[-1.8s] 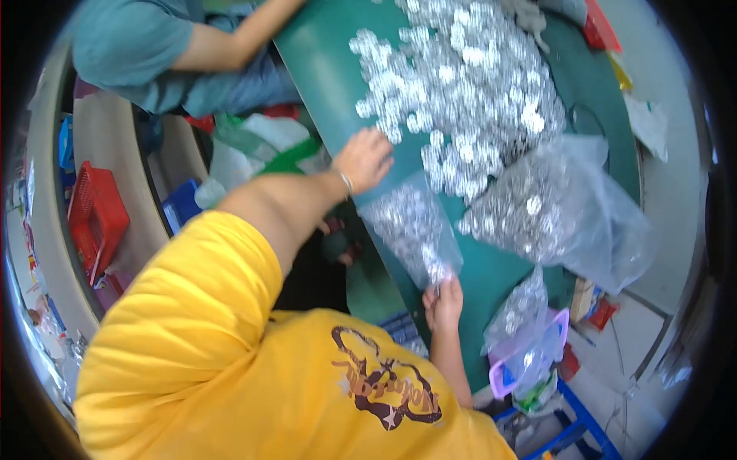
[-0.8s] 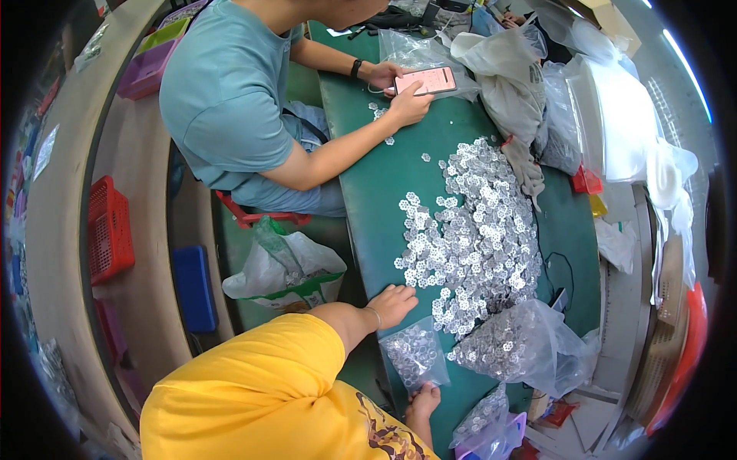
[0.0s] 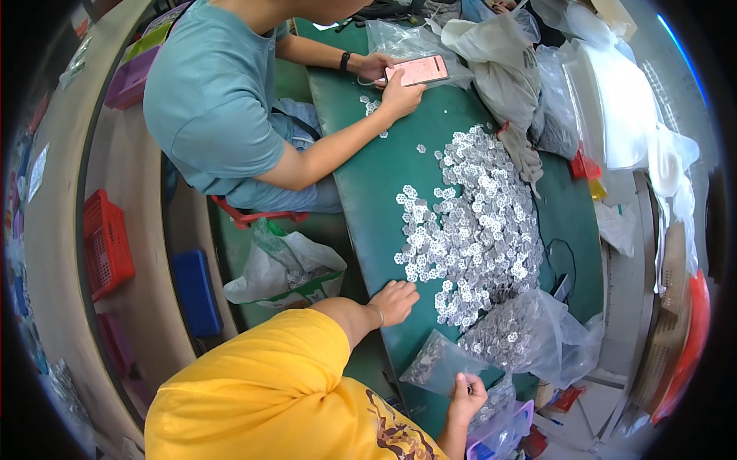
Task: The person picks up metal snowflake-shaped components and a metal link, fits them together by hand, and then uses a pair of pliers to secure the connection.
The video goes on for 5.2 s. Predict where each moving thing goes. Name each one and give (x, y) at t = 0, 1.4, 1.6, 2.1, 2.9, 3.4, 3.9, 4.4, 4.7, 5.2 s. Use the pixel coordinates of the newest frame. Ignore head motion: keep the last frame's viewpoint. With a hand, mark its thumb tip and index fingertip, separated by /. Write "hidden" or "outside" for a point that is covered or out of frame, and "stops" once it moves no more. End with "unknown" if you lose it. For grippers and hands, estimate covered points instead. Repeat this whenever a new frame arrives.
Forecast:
small clear zip bag of metal rings: (441, 365) (452, 379) (452, 379) (452, 386) (521, 388) (533, 394) stops
left hand: (408, 305)/(414, 299) (398, 296)/(402, 291) (403, 293)/(408, 290) (401, 288)/(405, 284) (393, 291)/(400, 287) (401, 295)/(407, 291) (400, 297)/(406, 293) (394, 290)/(399, 286) stops
right hand: (458, 375)/(458, 379) (480, 423)/(480, 421) (471, 425)/(487, 417) (458, 391)/(450, 396) (536, 394)/(533, 390) (504, 390)/(500, 389) (492, 380)/(488, 379) (502, 348)/(515, 353) (507, 332)/(510, 331) (474, 364)/(477, 363)

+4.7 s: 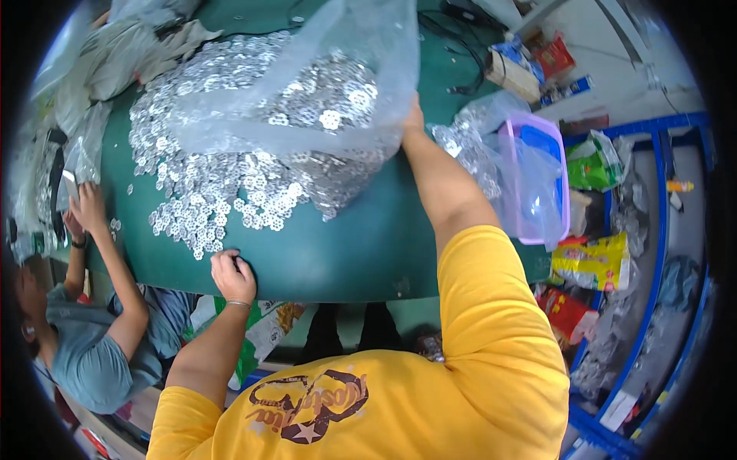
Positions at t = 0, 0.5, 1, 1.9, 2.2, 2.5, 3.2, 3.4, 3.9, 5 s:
large clear bag of metal flower discs: (328, 109) (328, 109) (328, 109) (328, 109) (333, 117) (232, 135) (285, 127) stops
handful of shiny metal rings: hidden hidden hidden hidden hidden hidden hidden hidden (407, 289) (537, 416)
left hand: (236, 260)/(234, 255) (238, 256)/(235, 249) (238, 259)/(235, 253) (246, 252)/(243, 247) (251, 252)/(248, 247) (253, 255)/(248, 249) (252, 254)/(249, 249) (258, 254)/(252, 247) (248, 247)/(249, 238) (567, 373)/(553, 397)
right hand: (389, 105)/(393, 99) (399, 175)/(399, 170) (404, 110)/(409, 101) (394, 168)/(449, 139) (401, 88)/(403, 105) (250, 90)/(269, 102) (315, 94)/(321, 85) (302, 158)/(304, 144) (414, 266)/(395, 275) (538, 408)/(547, 400)

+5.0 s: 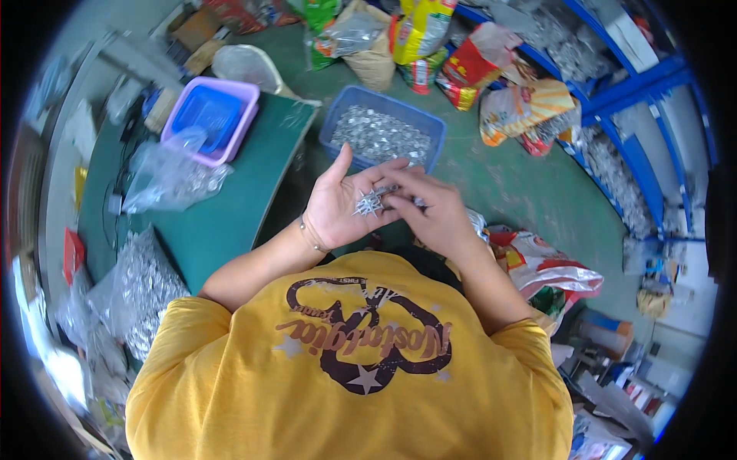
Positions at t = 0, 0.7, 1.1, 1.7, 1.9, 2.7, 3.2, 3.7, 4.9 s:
metal snowflake pieces with link: (371, 202) (496, 180) (501, 269) (418, 385) (386, 388) (245, 404) (217, 393) (210, 395) (219, 408)
left hand: (345, 141)/(410, 161) (497, 166)/(500, 173) (503, 257)/(507, 264) (429, 376)/(421, 371) (400, 388)/(389, 379) (254, 416)/(252, 401) (215, 401)/(219, 390) (214, 401)/(217, 393) (222, 416)/(227, 409)
right hand: (396, 198)/(390, 180) (509, 194)/(513, 193) (498, 286)/(502, 290) (408, 390)/(412, 391) (371, 387)/(370, 386) (234, 395)/(240, 388) (207, 383)/(211, 383) (202, 384)/(199, 394) (210, 398)/(207, 392)

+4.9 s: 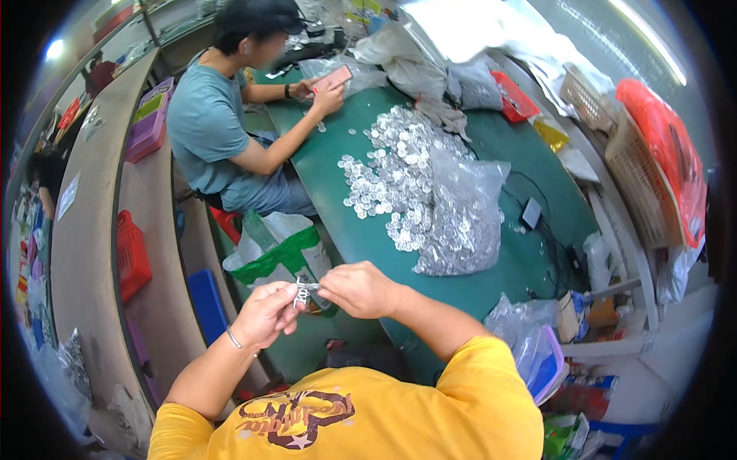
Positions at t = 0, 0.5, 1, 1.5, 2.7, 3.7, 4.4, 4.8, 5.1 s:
metal snowflake pieces with link: (304, 290) (297, 264) (309, 245) (299, 251) (300, 270) (289, 276) (285, 306) (253, 336) (193, 386)
left hand: (293, 284)/(300, 303) (286, 259)/(294, 276) (293, 237)/(303, 255) (284, 244)/(295, 261) (291, 275)/(300, 280) (298, 284)/(296, 285) (272, 306)/(287, 320) (239, 342)/(241, 343) (178, 390)/(199, 393)
right hand: (322, 290)/(330, 287) (305, 251)/(308, 262) (323, 244)/(327, 244) (313, 248)/(315, 239) (320, 266)/(303, 256) (304, 273)/(319, 274) (302, 298)/(297, 292) (267, 321)/(259, 316) (200, 376)/(199, 370)

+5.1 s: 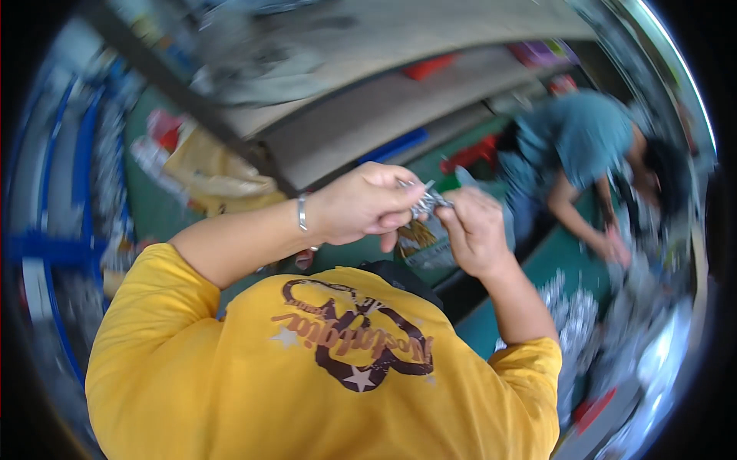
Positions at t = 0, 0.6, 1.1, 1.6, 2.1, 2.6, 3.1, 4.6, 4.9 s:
metal snowflake pieces with link: (426, 201) (152, 294) (138, 328) (131, 337) (109, 309) (94, 284) (82, 248) (77, 226) (76, 223)
handful of shiny metal rings: hidden (202, 233) (144, 263) (140, 239) (119, 223) (90, 214) (82, 187) hidden hidden
left hand: (423, 184)/(424, 213) (143, 295)/(154, 297) (134, 327)/(142, 329) (127, 336)/(134, 335) (106, 310)/(112, 311) (91, 283)/(95, 284) (81, 247)/(84, 249) (76, 227)/(78, 227) (75, 224)/(78, 224)
right hand: (437, 209)/(443, 207) (197, 193)/(182, 221) (135, 248)/(135, 252) (135, 230)/(130, 235) (116, 203)/(108, 216) (90, 207)/(88, 205) (83, 189)/(81, 184) (71, 208)/(73, 208) (70, 220)/(69, 223)

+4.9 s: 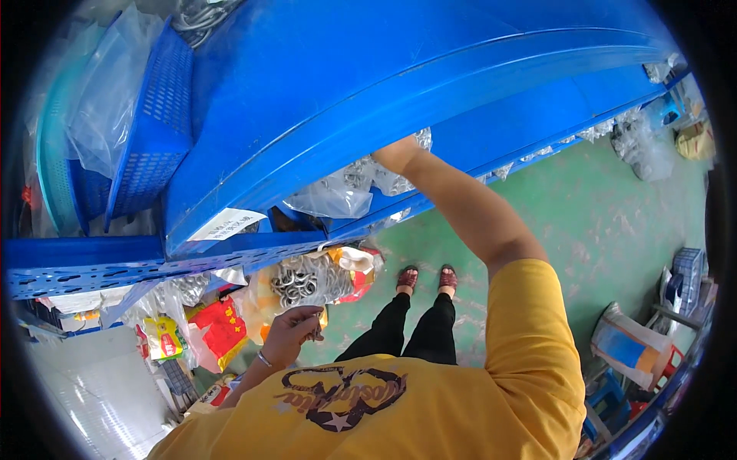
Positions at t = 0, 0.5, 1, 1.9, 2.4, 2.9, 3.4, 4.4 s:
metal snowflake pieces with link: (314, 329) (319, 315) (409, 289) outside outside hidden hidden hidden
left hand: (314, 319)/(322, 311) (311, 315)/(316, 310) (403, 285)/(405, 278) outside outside unknown
right hand: (371, 131)/(363, 122) (377, 127)/(374, 113) (411, 316)/(412, 291) outside outside unknown

